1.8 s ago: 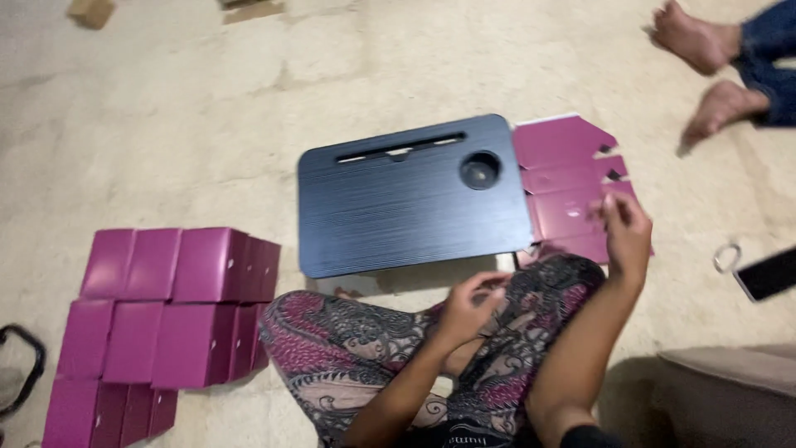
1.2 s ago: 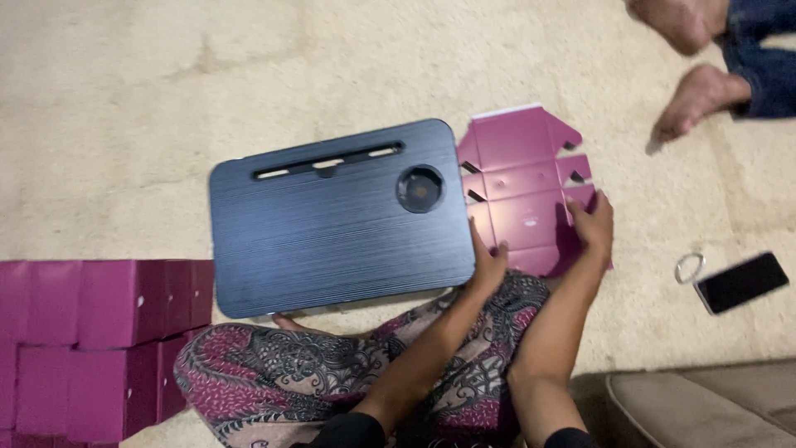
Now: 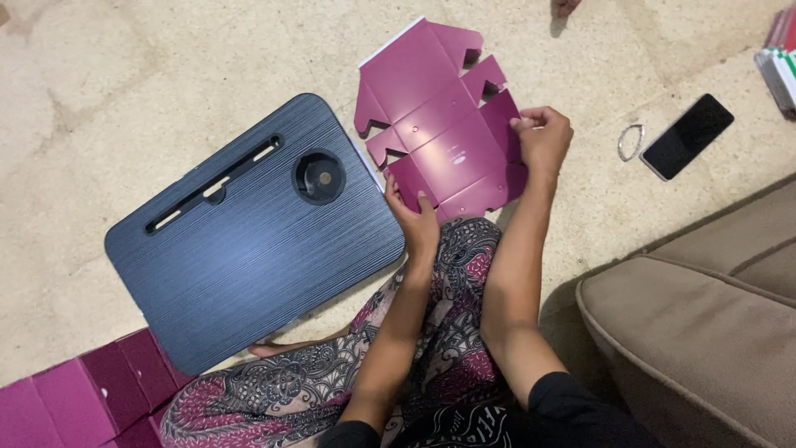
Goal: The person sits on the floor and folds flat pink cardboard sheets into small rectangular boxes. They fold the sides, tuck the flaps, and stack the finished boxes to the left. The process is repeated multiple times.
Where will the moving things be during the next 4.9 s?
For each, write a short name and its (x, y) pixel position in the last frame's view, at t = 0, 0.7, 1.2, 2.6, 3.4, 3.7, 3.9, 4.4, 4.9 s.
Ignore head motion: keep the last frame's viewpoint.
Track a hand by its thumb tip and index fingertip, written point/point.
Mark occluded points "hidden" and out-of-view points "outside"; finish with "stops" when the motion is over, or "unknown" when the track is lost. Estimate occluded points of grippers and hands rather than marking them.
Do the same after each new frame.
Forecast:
pink cardboard box sheet: (438, 131) (439, 121) (517, 82) (243, 287) (279, 285) (277, 277) (279, 279) (281, 276) (276, 285)
left hand: (425, 195)/(391, 174) (430, 196)/(426, 201) (456, 217)/(452, 239) (330, 333)/(290, 301) (294, 327)/(293, 310) (206, 202)/(176, 188) (219, 183)/(199, 188) (212, 179)/(179, 172) (200, 202)/(165, 193)
right hand: (513, 124)/(522, 114) (519, 115)/(541, 106) (650, 109)/(639, 120) (302, 215)/(273, 211) (284, 326)/(248, 285) (242, 337)/(235, 300) (246, 331)/(235, 300) (233, 347)/(230, 290) (243, 338)/(238, 292)

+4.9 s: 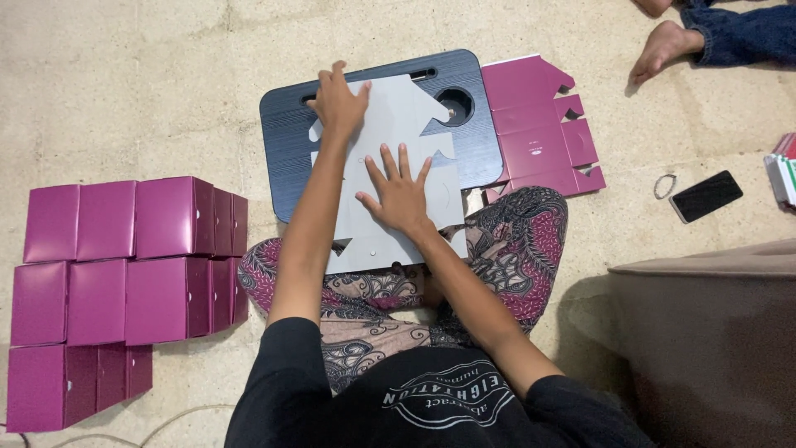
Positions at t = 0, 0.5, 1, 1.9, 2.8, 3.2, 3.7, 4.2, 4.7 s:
pink cardboard box sheet: (386, 172) (378, 165) (377, 165) (373, 166) (380, 157) (373, 163) (384, 163) (380, 165) (376, 131)
left hand: (367, 82)/(346, 66) (347, 100)/(346, 96) (356, 173)/(357, 150) (361, 182)/(371, 141) (357, 181)/(376, 171) (362, 209)/(377, 201) (372, 218)/(389, 206) (364, 204)/(383, 193) (348, 110)/(338, 70)
right hand: (357, 193)/(366, 158) (347, 176)/(355, 139) (361, 178)/(378, 184) (384, 149)/(386, 127) (369, 182)/(378, 180) (366, 223)/(360, 209) (356, 169)/(361, 138) (424, 182)/(418, 171) (405, 229)/(378, 195)

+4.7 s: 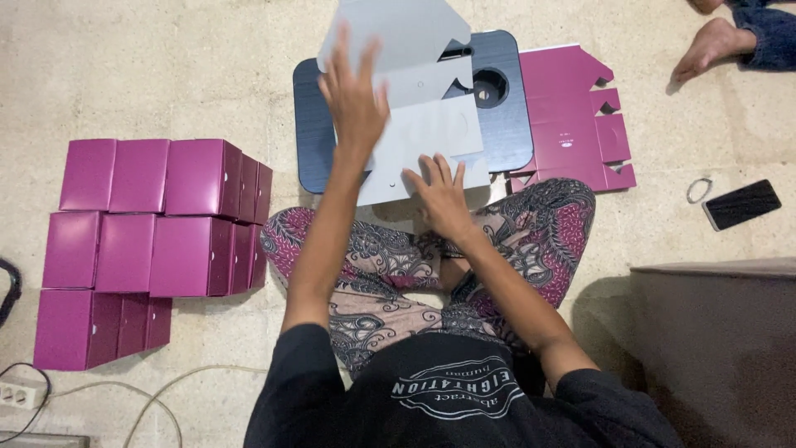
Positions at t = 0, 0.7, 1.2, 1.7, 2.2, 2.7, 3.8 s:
pink cardboard box sheet: (408, 106) (397, 105) (397, 95) (394, 88) (408, 129) (385, 171) (385, 164)
left hand: (382, 81)/(376, 38) (402, 162)/(403, 152) (395, 139)/(402, 128) (391, 140)/(372, 117) (405, 228)/(416, 228) (437, 141)/(421, 101) (435, 123)/(437, 125)
right hand: (426, 208)/(403, 172) (422, 155)/(415, 140) (417, 140)/(409, 120) (424, 133)/(426, 110) (458, 170)/(482, 165) (451, 142)/(455, 123) (464, 118)/(453, 117)

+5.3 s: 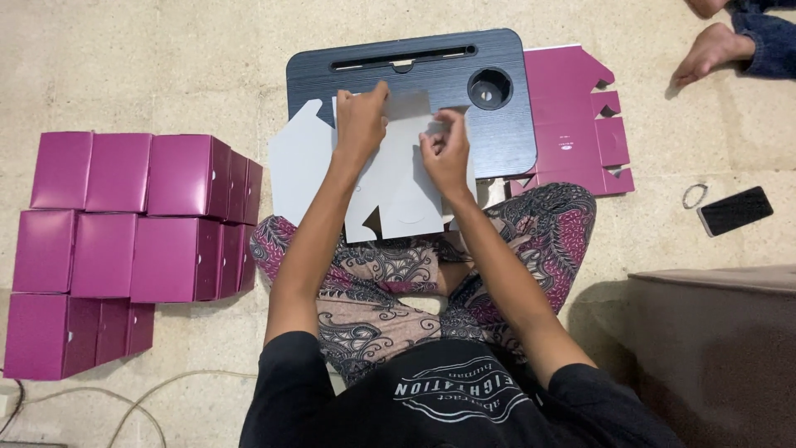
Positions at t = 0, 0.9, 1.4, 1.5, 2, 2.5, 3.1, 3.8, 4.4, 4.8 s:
pink cardboard box sheet: (373, 168) (374, 168) (380, 149) (379, 150) (379, 158) (382, 152) (387, 147) (389, 146) (399, 146) (397, 125)
left hand: (374, 118)/(382, 104) (372, 139)/(355, 95) (361, 93)/(343, 86) (364, 89)/(346, 95) (365, 92)/(352, 89) (360, 161)/(357, 134) (321, 139)/(289, 103) (305, 128)/(308, 118) (306, 152)/(319, 142) (342, 198)/(342, 162)
right hand: (422, 136)/(435, 115) (414, 128)/(420, 123) (356, 143)/(361, 148) (360, 142)/(364, 147) (362, 136)/(369, 143) (356, 140)/(356, 123) (364, 130)/(368, 117) (343, 146)/(341, 135) (320, 160)/(330, 131) (342, 138)/(341, 95)

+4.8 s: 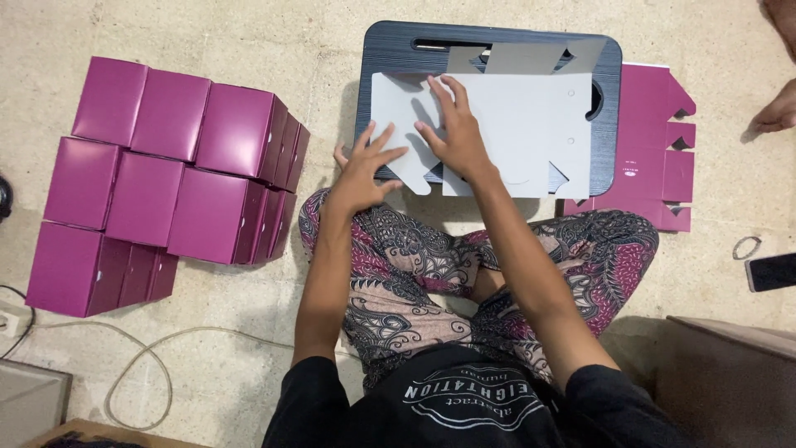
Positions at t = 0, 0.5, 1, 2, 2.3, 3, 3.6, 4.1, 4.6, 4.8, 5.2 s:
pink cardboard box sheet: (479, 122) (487, 120) (492, 121) (486, 125) (487, 121) (467, 129) (458, 120) (464, 110) (442, 109) stops
left hand: (402, 187)/(410, 149) (408, 173)/(411, 166) (405, 144)/(393, 109) (450, 162)/(443, 165) (454, 154)/(451, 130) (436, 175)/(466, 173) (461, 177)/(462, 167) (453, 153)/(466, 154) (457, 178)/(485, 161) (482, 192)/(497, 170) (502, 173)/(496, 161)
right hand: (416, 124)/(428, 78) (429, 188)/(423, 161) (425, 150)/(442, 124) (463, 172)/(465, 166) (462, 158)/(482, 120) (510, 222)/(496, 171) (501, 186)/(500, 180) (497, 165)/(525, 132) (509, 220)/(504, 182) (514, 193)/(508, 182) (511, 165)/(527, 176)

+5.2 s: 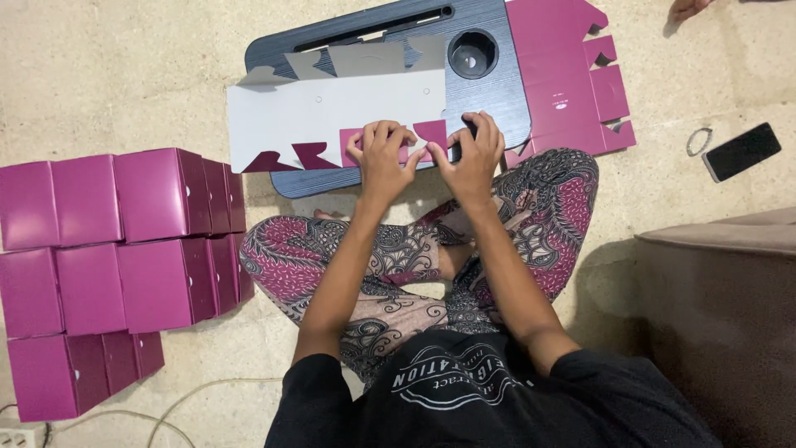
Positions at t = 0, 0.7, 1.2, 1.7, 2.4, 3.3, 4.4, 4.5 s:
pink cardboard box sheet: (342, 109) (350, 116) (347, 161) (367, 177) (387, 146) (393, 104) (388, 91) (396, 86)
left hand: (424, 153)/(413, 144) (372, 148)/(323, 111) (377, 169)/(350, 127) (387, 165)/(363, 130) (353, 156)/(344, 133) (373, 158)/(369, 129) (397, 129)/(372, 105) (404, 133)/(387, 109)
right hand: (430, 143)/(449, 149) (416, 151)/(428, 155) (417, 158)/(418, 156) (426, 159)/(430, 168) (451, 146)/(456, 166) (386, 139)/(396, 145) (386, 107)/(382, 75) (407, 121)/(411, 98)

